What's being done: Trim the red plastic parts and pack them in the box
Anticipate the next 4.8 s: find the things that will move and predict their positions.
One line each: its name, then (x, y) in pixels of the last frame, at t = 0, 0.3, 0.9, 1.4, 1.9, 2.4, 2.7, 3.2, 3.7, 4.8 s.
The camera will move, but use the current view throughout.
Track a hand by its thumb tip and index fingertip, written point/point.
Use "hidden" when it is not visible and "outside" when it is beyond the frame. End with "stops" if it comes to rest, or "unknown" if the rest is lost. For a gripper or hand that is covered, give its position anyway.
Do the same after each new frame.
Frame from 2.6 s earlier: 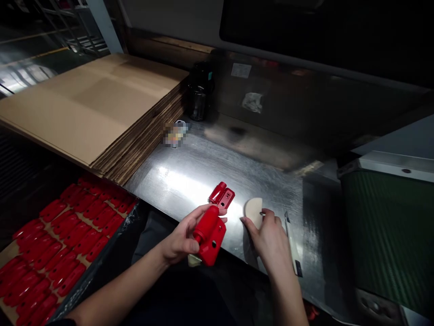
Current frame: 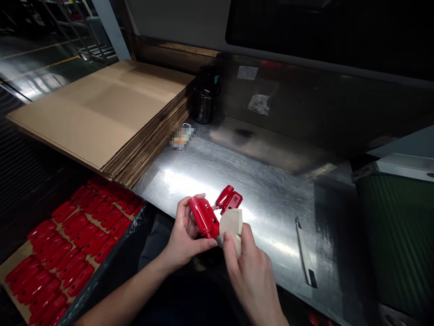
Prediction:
red plastic part: (204, 217) (202, 218) (202, 216) (200, 212) (200, 211) (197, 215) (199, 229) (181, 185) stops
red plastic part: (229, 199) (229, 199) (229, 199) (229, 199) (229, 199) (229, 199) (229, 199) (231, 199) (225, 240) (216, 276)
white trimming knife: (305, 252) (305, 252) (305, 252) (305, 252) (305, 252) (305, 252) (305, 252) (305, 252) (305, 252) (254, 258)
beige half-round pad: (231, 229) (226, 238) (227, 235) (219, 233) (222, 232) (272, 227) stops
left hand: (216, 244)/(198, 200) (214, 242)/(195, 200) (213, 242)/(195, 199) (211, 236)/(195, 198) (206, 232)/(196, 195) (186, 220)/(198, 194) (188, 247)/(199, 205) (165, 221)/(166, 224) (224, 269)/(228, 213) outside/(228, 240)
right hand: (231, 238)/(229, 242) (225, 239)/(225, 245) (223, 240)/(225, 243) (215, 241)/(215, 244) (219, 235)/(221, 236) (272, 227)/(288, 226) (211, 233)/(196, 232) (217, 211)/(217, 199) (212, 263)/(233, 220) (263, 264)/(250, 264)

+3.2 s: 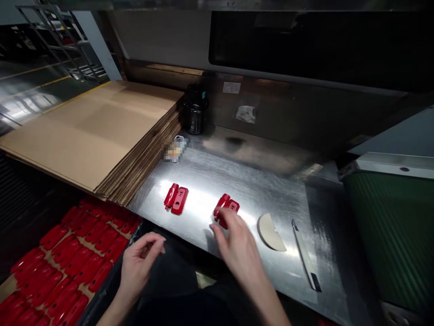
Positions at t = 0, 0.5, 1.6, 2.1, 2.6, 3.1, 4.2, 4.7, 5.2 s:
red plastic part: (227, 207) (226, 252) (221, 291) (207, 292) (208, 290) (210, 298) (220, 289) (214, 244) (205, 231)
white trimming knife: (305, 255) (305, 255) (252, 268) (228, 269) (227, 266) (228, 273) (289, 233) (316, 260) (316, 260)
beige half-round pad: (270, 234) (270, 234) (270, 234) (270, 234) (270, 234) (270, 234) (270, 234) (267, 227) (229, 252)
left hand: (162, 238)/(164, 241) (224, 283)/(224, 223) outside/(226, 252) outside/(218, 248) outside/(218, 247) outside/(222, 253) outside/(227, 250) (210, 248)/(208, 222) (218, 252)/(192, 214)
right hand: (213, 222)/(213, 209) (213, 278)/(231, 229) (261, 273)/(250, 274) (228, 273)/(232, 295) (230, 272)/(230, 287) (231, 279)/(229, 295) (283, 233)/(276, 231) (264, 232)/(272, 232) (227, 247)/(230, 259)

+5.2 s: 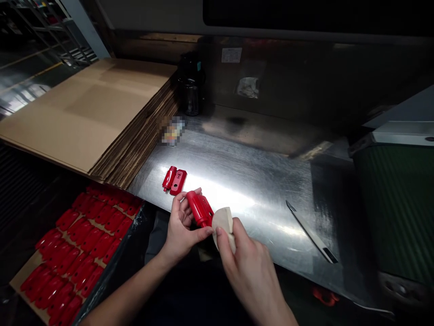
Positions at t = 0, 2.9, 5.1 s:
red plastic part: (200, 209) (194, 187) (194, 187)
beige half-round pad: (224, 227) (271, 209) (271, 209)
left hand: (213, 228)/(188, 194) (282, 265)/(275, 236) unknown
right hand: (222, 223)/(225, 235) outside unknown

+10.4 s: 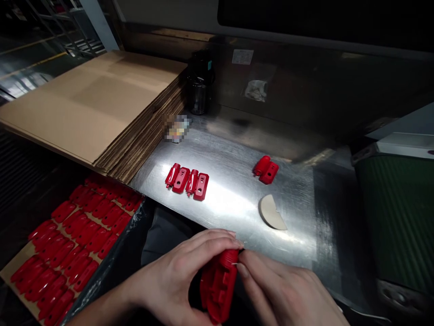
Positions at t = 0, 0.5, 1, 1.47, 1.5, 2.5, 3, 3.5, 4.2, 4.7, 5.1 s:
red plastic part: (219, 285) (219, 290) (220, 286) (220, 253) (221, 250) (203, 213) (201, 212) (204, 218) (233, 171) (203, 150) (203, 150)
red plastic part: (266, 169) (266, 169) (266, 169) (266, 169) (266, 169) (266, 169) (266, 169) (266, 169) (266, 169) (265, 168) (250, 195)
white trimming knife: hidden (238, 272) (238, 269) (296, 220) (301, 217) (313, 230) stops
beige half-round pad: (271, 214) (271, 214) (271, 214) (271, 214) (271, 214) (229, 234) (230, 225) (250, 215) (264, 215) stops
left hand: outside/(241, 245) outside/(245, 252) outside/(243, 249) (221, 300)/(221, 221) (221, 294)/(221, 220) (219, 233)/(190, 195) (217, 232)/(190, 196) (207, 237)/(194, 193) (201, 244)/(199, 197) (195, 255)/(202, 225) (227, 241)/(222, 197)

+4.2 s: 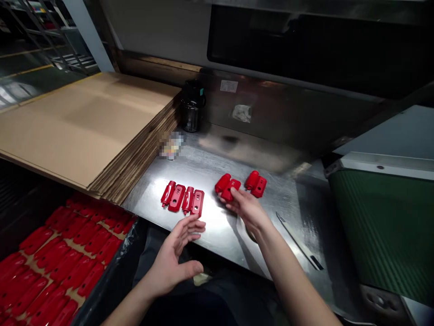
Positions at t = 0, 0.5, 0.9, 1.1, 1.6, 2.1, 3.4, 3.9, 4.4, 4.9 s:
red plastic part: (228, 187) (198, 168) stops
red plastic part: (256, 184) (255, 182) (245, 209) (226, 249) (226, 256) (229, 281) (224, 292) (226, 290) (223, 281) (220, 247)
white trimming knife: (299, 242) (299, 242) (299, 242) (299, 242) (297, 233) (254, 260) (240, 271) (242, 271) (279, 291) (306, 250)
beige half-round pad: (252, 233) (252, 233) (252, 233) (252, 233) (252, 233) (252, 233) (252, 233) (252, 233) (252, 233) (259, 228)
left hand: (204, 269)/(198, 217) (198, 281)/(202, 246) (228, 263)/(219, 215) (233, 289)/(225, 219) (232, 301)/(223, 225) outside/(236, 241) outside/(240, 251) outside/(243, 251) outside/(241, 248) (217, 263)/(212, 223)
right hand: (225, 186)/(221, 192) (243, 183)/(250, 171) (240, 225)/(253, 189) (218, 290)/(230, 222) (295, 229)/(298, 233) (252, 259)/(259, 287) (244, 276)/(244, 296) (244, 272)/(250, 297) (263, 247)/(262, 271) (261, 230)/(266, 222)

